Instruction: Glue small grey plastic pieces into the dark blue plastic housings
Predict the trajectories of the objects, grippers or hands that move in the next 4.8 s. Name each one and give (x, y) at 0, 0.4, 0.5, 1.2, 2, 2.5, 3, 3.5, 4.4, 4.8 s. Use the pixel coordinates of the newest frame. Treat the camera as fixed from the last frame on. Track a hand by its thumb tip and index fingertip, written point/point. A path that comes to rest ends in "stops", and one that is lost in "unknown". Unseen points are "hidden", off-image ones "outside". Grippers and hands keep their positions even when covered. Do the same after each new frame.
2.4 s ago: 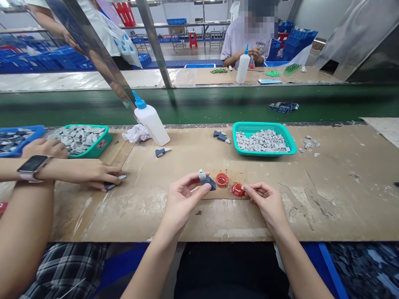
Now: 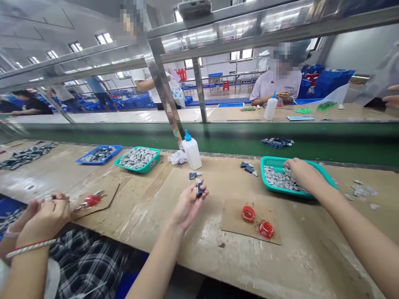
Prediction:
dark blue plastic housing: (244, 164) (244, 164) (244, 164) (244, 164) (247, 160) (243, 154) (259, 197) (265, 210) (176, 168) (175, 167)
bunch of dark blue housings: (277, 143) (277, 143) (277, 143) (277, 143) (277, 143) (277, 143) (277, 143) (277, 143) (207, 137) (209, 140)
small grey plastic piece: hidden (285, 219) (286, 226) (274, 225) (288, 225) (283, 219) (277, 210) hidden hidden hidden
left hand: (204, 187)/(204, 180) (205, 184)/(206, 179) (207, 183)/(206, 178) (218, 176)/(224, 168) (249, 164)/(251, 160) (250, 156)/(249, 152) (255, 198)/(255, 191) (258, 211)/(265, 208) (178, 179)/(180, 168) (180, 178)/(180, 166)
right hand: (291, 168)/(285, 169) (288, 219)/(284, 219) (288, 225)/(285, 224) (277, 225)/(276, 227) (292, 225)/(289, 229) unknown

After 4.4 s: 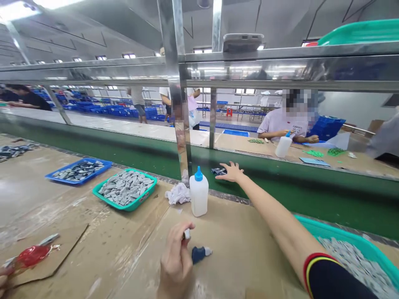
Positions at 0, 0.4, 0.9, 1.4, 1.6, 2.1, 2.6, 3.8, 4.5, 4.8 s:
dark blue plastic housing: (187, 235) (185, 231) (188, 239) (180, 225) (180, 224) (180, 218) (180, 219) hidden hidden hidden
dark blue plastic housing: hidden hidden hidden hidden hidden hidden hidden hidden (263, 241) outside
bunch of dark blue housings: (220, 172) (220, 174) (226, 186) (261, 217) stops
dark blue plastic housing: hidden hidden (210, 178) (210, 178) (206, 176) (244, 205) hidden hidden hidden hidden
left hand: (183, 242)/(190, 226) (184, 238)/(189, 221) (188, 244)/(194, 225) (182, 231)/(182, 214) (181, 229)/(181, 214) (184, 224)/(182, 211) (186, 218)/(186, 207) (183, 222)/(163, 209) (251, 232)/(249, 228) (271, 298)/(254, 271)
right hand: (217, 177)/(222, 164) (218, 176)/(219, 171) (223, 189)/(224, 186) (216, 184)/(217, 180) (207, 179)/(207, 174) (238, 205)/(240, 201) (255, 199)/(255, 195) unknown

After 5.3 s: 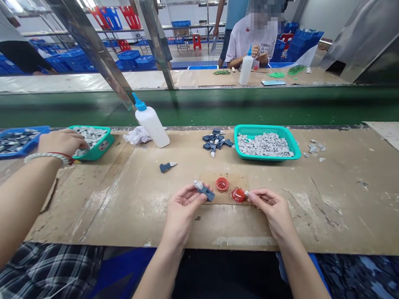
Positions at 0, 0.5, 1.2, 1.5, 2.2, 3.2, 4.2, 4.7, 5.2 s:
dark blue plastic housing: (205, 191) (231, 202) (233, 213) (223, 199) (136, 164) (158, 157) (158, 157) hidden hidden
dark blue plastic housing: hidden hidden hidden hidden hidden (212, 145) (210, 188) (236, 204) (237, 204)
small grey plastic piece: (247, 194) (236, 204) hidden hidden hidden hidden hidden hidden hidden
small grey plastic piece: hidden hidden hidden hidden hidden (253, 192) (244, 193) (239, 201) hidden
left hand: (208, 194)/(202, 185) (236, 209)/(229, 194) (235, 217)/(236, 210) (230, 208)/(230, 188) (140, 169)/(141, 160) (200, 145)/(204, 141) (206, 188)/(204, 179) (231, 202)/(227, 191) (235, 207)/(233, 189)
right hand: (249, 195)/(249, 196) (238, 205)/(239, 205) (235, 213)/(242, 217) (236, 196)/(233, 208) (250, 147)/(248, 146) (257, 192)/(252, 190) (247, 193)/(247, 195) (240, 200)/(241, 203) (234, 204)/(238, 209)

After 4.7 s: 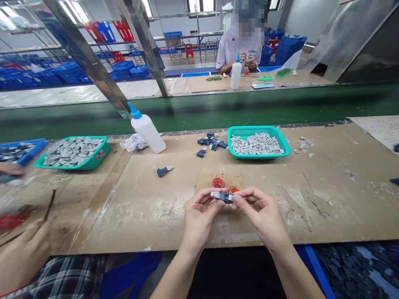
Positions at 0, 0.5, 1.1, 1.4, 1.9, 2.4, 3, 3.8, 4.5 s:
dark blue plastic housing: (223, 197) (225, 197) (140, 166) (145, 165) (157, 163) (157, 163) (157, 163) (157, 163) hidden
dark blue plastic housing: (201, 153) (201, 153) (201, 153) (201, 153) (204, 150) (205, 159) (224, 189) (224, 186) (138, 162)
left hand: (225, 200)/(221, 190) (228, 204)/(226, 187) (150, 169)/(149, 163) (161, 162)/(159, 153) (208, 155)/(206, 150) (196, 159)/(197, 153) (222, 193)/(220, 180) (226, 196)/(223, 177) (141, 167)/(144, 157)
right hand: (232, 197)/(234, 200) (227, 201)/(231, 206) (240, 141)/(241, 141) (241, 137)/(239, 137) (242, 189)/(241, 190) (240, 190)/(240, 192) (235, 193)/(237, 195) (225, 191)/(230, 198) (245, 146)/(244, 146)

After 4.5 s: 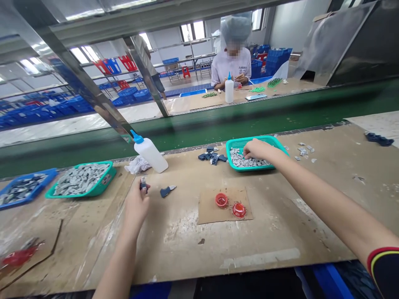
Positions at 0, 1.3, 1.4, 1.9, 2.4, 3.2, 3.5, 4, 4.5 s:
dark blue plastic housing: (144, 185) (156, 185) (156, 185) (156, 185) (156, 185) (156, 185) (156, 185) hidden hidden
dark blue plastic housing: hidden (191, 178) (189, 184) (192, 198) (194, 203) (224, 220) (228, 232) (221, 226) (165, 197)
small grey plastic piece: hidden (246, 161) (247, 175) (247, 207) (243, 208) (233, 220) hidden hidden hidden
left hand: (147, 189)/(150, 179) (190, 176)/(195, 170) (187, 182)/(192, 175) (192, 195)/(192, 187) (195, 202)/(196, 195) (227, 220)/(224, 210) (230, 229)/(230, 223) (228, 230)/(225, 213) (171, 199)/(171, 188)
right hand: (247, 158)/(246, 158) (245, 163)/(247, 163) (247, 177)/(250, 176) (249, 208)/(249, 207) (245, 209)/(246, 210) (235, 221)/(238, 219) (234, 230)/(238, 225) (228, 228)/(235, 230) (249, 155)/(248, 154)

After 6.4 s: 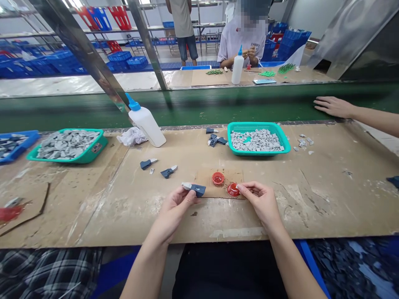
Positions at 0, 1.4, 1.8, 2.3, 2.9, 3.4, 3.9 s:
dark blue plastic housing: (196, 189) (218, 195) (224, 202) (198, 169) (143, 167) (149, 164) (149, 164)
dark blue plastic housing: (211, 130) (211, 130) (211, 130) (211, 130) (211, 130) (209, 128) (192, 134)
small grey plastic piece: (237, 186) (234, 195) hidden hidden hidden hidden hidden
small grey plastic piece: hidden hidden hidden hidden hidden (249, 135) (250, 184)
left hand: (196, 191)/(201, 186) (219, 197)/(216, 190) (228, 205)/(226, 196) (201, 177)/(194, 160) (148, 169)/(140, 155) (205, 129)/(212, 124) (194, 136)/(196, 129)
right hand: (239, 187)/(238, 187) (237, 195)/(237, 195) (228, 201)/(230, 197) (231, 147)/(229, 151) (240, 134)/(235, 136) (251, 135)/(248, 134) (252, 184)/(250, 183)

